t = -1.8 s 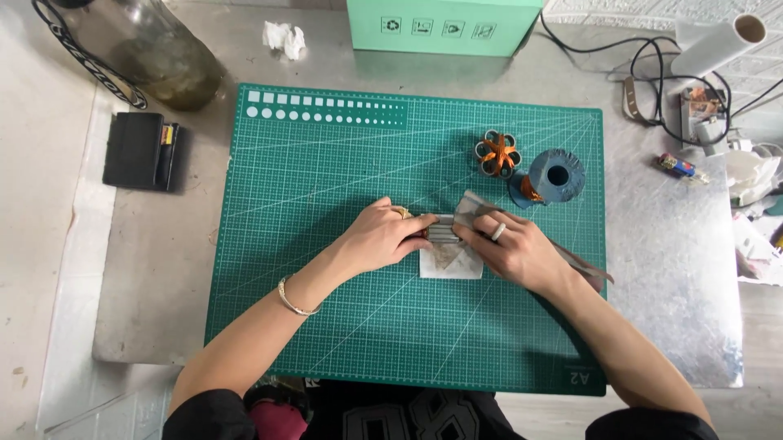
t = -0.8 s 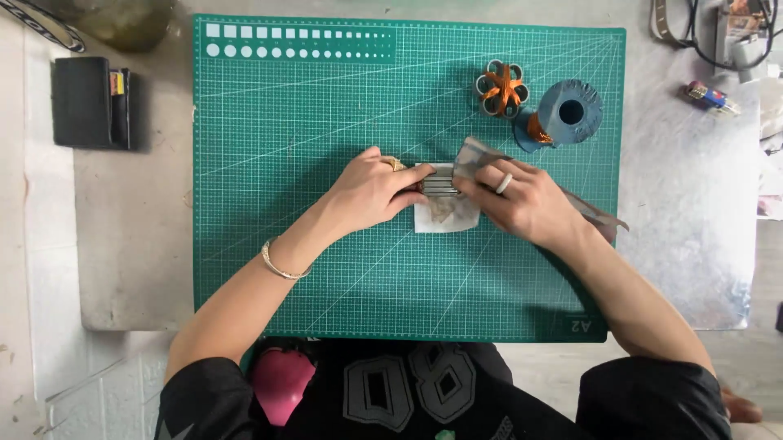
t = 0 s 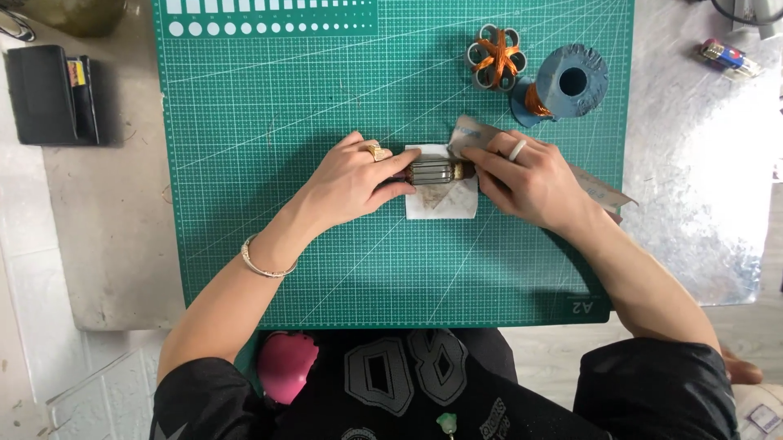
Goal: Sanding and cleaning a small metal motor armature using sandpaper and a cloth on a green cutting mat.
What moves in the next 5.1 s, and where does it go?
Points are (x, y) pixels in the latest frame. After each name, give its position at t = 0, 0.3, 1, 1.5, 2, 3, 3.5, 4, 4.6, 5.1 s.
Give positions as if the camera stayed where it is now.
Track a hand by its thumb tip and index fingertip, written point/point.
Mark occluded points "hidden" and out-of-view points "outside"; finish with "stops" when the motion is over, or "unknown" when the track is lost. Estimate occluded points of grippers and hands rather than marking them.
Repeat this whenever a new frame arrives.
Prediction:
folded reddish-brown sandpaper with printed backing: (542, 164) (549, 158) (535, 166) (518, 162) (559, 141) (551, 173) (546, 173) (539, 178) stops
left hand: (415, 191)/(416, 159) (412, 183)/(416, 157) (412, 172)/(411, 151) (415, 173)/(415, 152) (420, 190)/(412, 153) (406, 181)/(401, 171) (398, 176)/(387, 183) (393, 178)/(384, 189) (404, 179)/(388, 180) (406, 180)/(391, 177)
right hand: (478, 163)/(467, 156) (487, 157)/(475, 149) (478, 163)/(456, 161) (452, 168)/(434, 167) (515, 145)/(489, 134) (480, 179)/(461, 178) (471, 171)/(458, 173) (467, 174)/(450, 172) stops

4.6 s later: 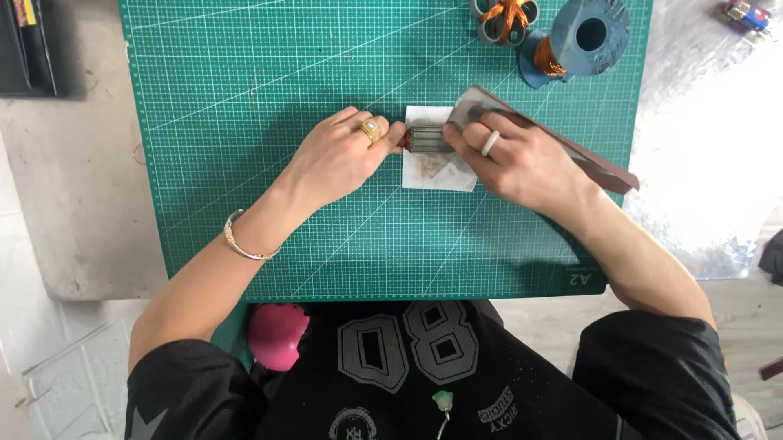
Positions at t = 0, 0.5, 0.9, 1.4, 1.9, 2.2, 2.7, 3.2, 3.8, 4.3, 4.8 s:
folded reddish-brown sandpaper with printed backing: (544, 139) (550, 139) (557, 138) (554, 141) (556, 148) (555, 153) (561, 145) (553, 147) (548, 148) (544, 142) (546, 133)
left hand: (401, 143)/(383, 144) (403, 144)/(386, 141) (404, 144)/(389, 133) (397, 140)/(400, 125) (400, 143)/(402, 121) (400, 144)/(401, 122) (398, 142)/(399, 125) (400, 145)/(393, 133) stops
right hand: (467, 138)/(454, 138) (469, 140)/(452, 136) (493, 133)/(473, 128) (468, 136)/(449, 133) (462, 137)/(447, 132) (460, 140)/(443, 132) (475, 138)/(459, 131) (462, 136)/(442, 127) (460, 138)/(436, 129) (466, 134)/(453, 127) (485, 126)/(459, 120)

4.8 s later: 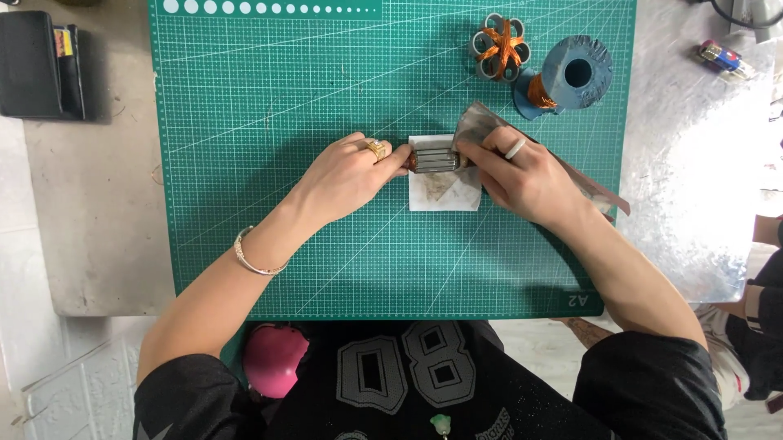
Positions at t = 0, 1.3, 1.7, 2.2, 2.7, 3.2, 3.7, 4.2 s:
small metal motor armature: (436, 160) (432, 163) (431, 166) (428, 168) (436, 167) (425, 173) (412, 171) (412, 170)
folded reddish-brown sandpaper with printed backing: (542, 159) (500, 154) (488, 154) (487, 170) (504, 149) (491, 165) (468, 163) (463, 163)
left hand: (410, 168)/(399, 160) (402, 179)/(404, 161) (399, 182)/(409, 164) (398, 181)/(408, 167) (404, 175)/(410, 155) (400, 180)/(405, 163) (400, 175)/(406, 159) (399, 173)/(408, 157)
right hand: (486, 152)/(462, 147) (482, 162)/(457, 153) (475, 169)/(447, 149) (471, 181)/(446, 170) (490, 174)/(462, 152) (469, 195)/(448, 175) (448, 196)/(426, 171) (446, 188)/(423, 162)

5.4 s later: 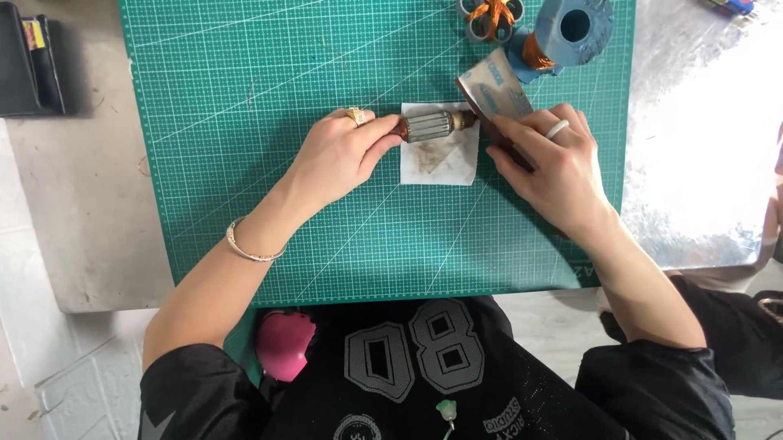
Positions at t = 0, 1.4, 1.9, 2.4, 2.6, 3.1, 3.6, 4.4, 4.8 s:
small metal motor armature: (428, 126) (429, 137) (427, 139) (423, 138) (419, 138) (415, 138) (417, 134) (428, 140) (426, 143)
folded reddish-brown sandpaper with printed backing: (511, 116) (481, 133) (484, 136) (507, 141) (499, 140) (495, 138) (499, 139) (507, 128) (472, 115)
right hand: (495, 145)/(496, 118) (464, 137)/(448, 111) (463, 118)/(456, 122) (444, 125)/(452, 126) (446, 116)/(455, 134) (451, 105)/(454, 132) (451, 109)/(457, 135) (495, 134)/(477, 81) (447, 100)/(446, 14)

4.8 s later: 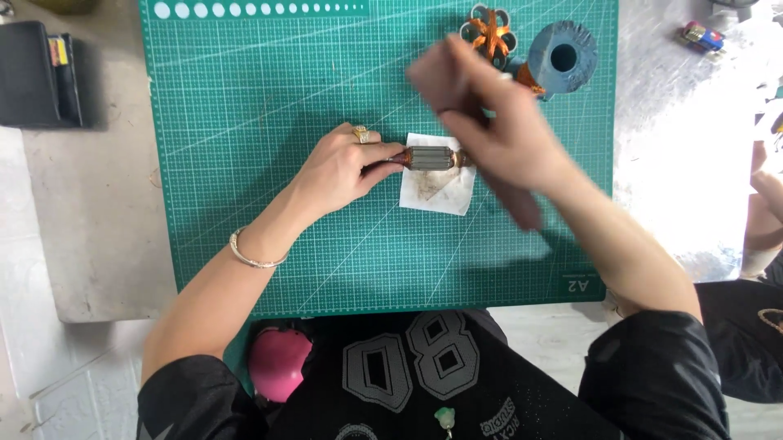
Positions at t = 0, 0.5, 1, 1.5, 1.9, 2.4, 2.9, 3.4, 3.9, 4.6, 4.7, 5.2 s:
small metal motor armature: (431, 158) (431, 158) (408, 157) (408, 156) (408, 156) (408, 156) (399, 160) (399, 160) (399, 160) (410, 153) stops
folded reddish-brown sandpaper with printed backing: (475, 132) (452, 112) (439, 140) (417, 137) (415, 133) (430, 136) (415, 139) (455, 164) (429, 148) (427, 133) (429, 130) (437, 143)
left hand: (403, 166)/(403, 152) (404, 165)/(402, 150) (400, 163)/(399, 153) (402, 161)/(395, 155) (403, 161)/(398, 152) (401, 161)/(398, 147) (370, 144)/(360, 129) unknown
right hand: (451, 118)/(451, 42) (500, 166)/(473, 112) (458, 178)/(440, 147) (436, 176)/(421, 140) (429, 175)/(419, 137) (445, 178)/(435, 140) (428, 177)/(419, 141) (433, 184)/(423, 150) (435, 185)/(423, 149) (445, 178)/(435, 137) (447, 177)/(437, 135) (451, 187)/(440, 144)

